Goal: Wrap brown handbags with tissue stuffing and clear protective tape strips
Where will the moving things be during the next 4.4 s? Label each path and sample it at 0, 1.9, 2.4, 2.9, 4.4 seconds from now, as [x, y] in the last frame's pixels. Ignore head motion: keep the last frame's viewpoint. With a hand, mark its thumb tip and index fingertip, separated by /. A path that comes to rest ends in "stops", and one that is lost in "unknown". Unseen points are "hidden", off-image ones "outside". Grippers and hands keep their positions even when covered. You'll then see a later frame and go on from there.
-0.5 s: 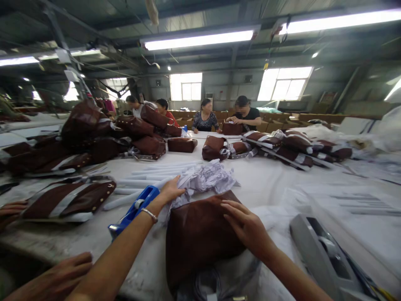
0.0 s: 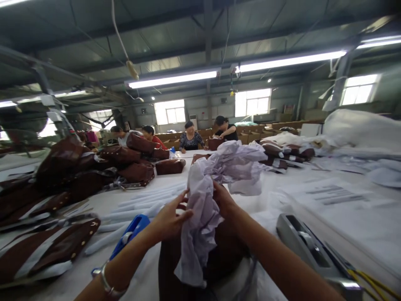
white tissue paper sheet: [213, 192] [173, 188] [187, 174] [199, 184] [191, 184]
left hand: [193, 208]/[188, 188] [106, 179]/[106, 177] unknown
right hand: [210, 176]/[200, 182] [258, 156]/[260, 155] [302, 141]/[294, 148] unknown

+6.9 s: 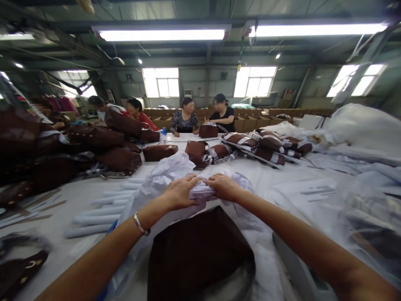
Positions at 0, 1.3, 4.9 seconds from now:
white tissue paper sheet: [194, 191] [231, 248] [190, 260]
left hand: [195, 202]/[200, 180] outside outside/[215, 293]
right hand: [210, 195]/[201, 184] outside/[122, 287] [227, 287]/[209, 276]

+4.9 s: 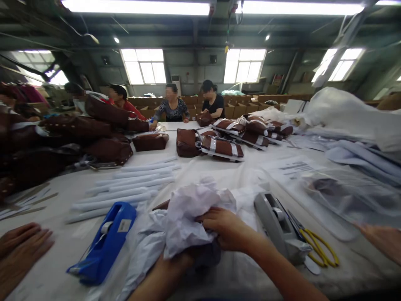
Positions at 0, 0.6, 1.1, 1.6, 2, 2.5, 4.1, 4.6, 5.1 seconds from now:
brown leather handbag: [164, 206] [164, 206] [164, 206] [164, 206] [164, 206] [164, 206] [197, 237] [201, 225] [205, 221]
white tissue paper sheet: [185, 224] [189, 228] [181, 236] [193, 233] [192, 228] [208, 221] hidden outside [207, 281]
left hand: [187, 254]/[206, 244] [184, 240]/[193, 214] [176, 238]/[182, 222] [182, 238]/[191, 210] [187, 226]/[190, 205] [198, 252]/[201, 221] [207, 233]/[220, 221] [204, 216]/[208, 212] [204, 217]/[210, 216]
right hand: [214, 237]/[200, 231] [200, 232]/[194, 222] [194, 220]/[179, 214] [219, 228]/[209, 222] [207, 255]/[197, 253] [216, 245]/[210, 221] unknown

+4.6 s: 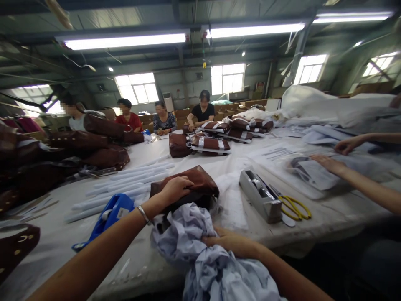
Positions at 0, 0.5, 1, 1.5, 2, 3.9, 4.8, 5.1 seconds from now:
brown leather handbag: [187, 191] [187, 183] [182, 194] [180, 194] [182, 196] [179, 188] [177, 190] [175, 192]
white tissue paper sheet: [210, 255] [195, 233] [198, 241] [198, 240] [198, 240] [197, 218] [192, 210] [187, 215]
left hand: [191, 189]/[195, 187] [190, 186]/[195, 186] [190, 188]/[195, 190] [197, 203]/[205, 200] [196, 197]/[198, 189] [190, 228]/[191, 206] [173, 219]/[173, 200] [168, 213]/[169, 197]
right hand: [203, 237]/[196, 226] [208, 208]/[207, 198] [194, 206]/[191, 204] unknown

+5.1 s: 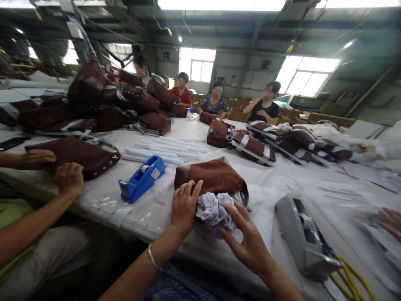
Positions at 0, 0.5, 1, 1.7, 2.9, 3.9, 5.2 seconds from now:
brown leather handbag: [210, 181] [204, 184] [203, 177] [211, 176] [206, 176] [205, 173] [214, 201]
white tissue paper sheet: [216, 211] [197, 223] hidden hidden hidden hidden [229, 175]
left hand: [194, 196]/[201, 183] [183, 207]/[195, 201] [192, 209]/[199, 204] [192, 201]/[197, 196] [184, 186]/[188, 186] [184, 180]/[189, 183] [192, 184]/[185, 162]
right hand: [224, 229]/[223, 206] [206, 234]/[192, 225] unknown

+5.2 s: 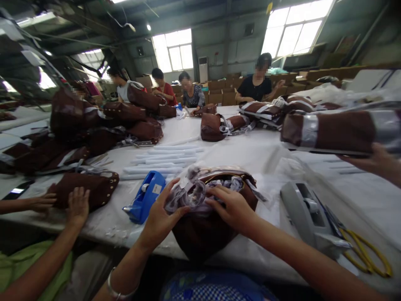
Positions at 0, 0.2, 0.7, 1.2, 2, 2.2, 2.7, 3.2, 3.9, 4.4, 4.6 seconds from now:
brown leather handbag: [212, 217] [211, 215] [217, 214] [219, 212] [217, 213] [216, 213] [214, 221] [222, 225] [227, 221] [222, 220] [223, 220]
white tissue paper sheet: [222, 185] [218, 188] [222, 192] [223, 192] [220, 197] [216, 199] [232, 192] [235, 197] [247, 196] [242, 189] hidden
left hand: [187, 204]/[177, 181] [188, 205]/[179, 182] [191, 204]/[182, 184] [185, 217]/[182, 189] [178, 191]/[179, 186] [177, 191]/[177, 183] [227, 198]/[228, 188] [243, 210]/[245, 201] [241, 204]/[244, 192] [236, 204]/[234, 189] [242, 201]/[241, 195]
right hand: [207, 200]/[205, 195] [209, 218]/[216, 214] [210, 237]/[209, 222] [205, 231]/[203, 233] [202, 241]/[198, 229] [241, 180]/[238, 174] [248, 182]/[240, 177] [248, 184]/[242, 175] [255, 186]/[250, 177] [261, 191]/[255, 184] [262, 191]/[256, 189]

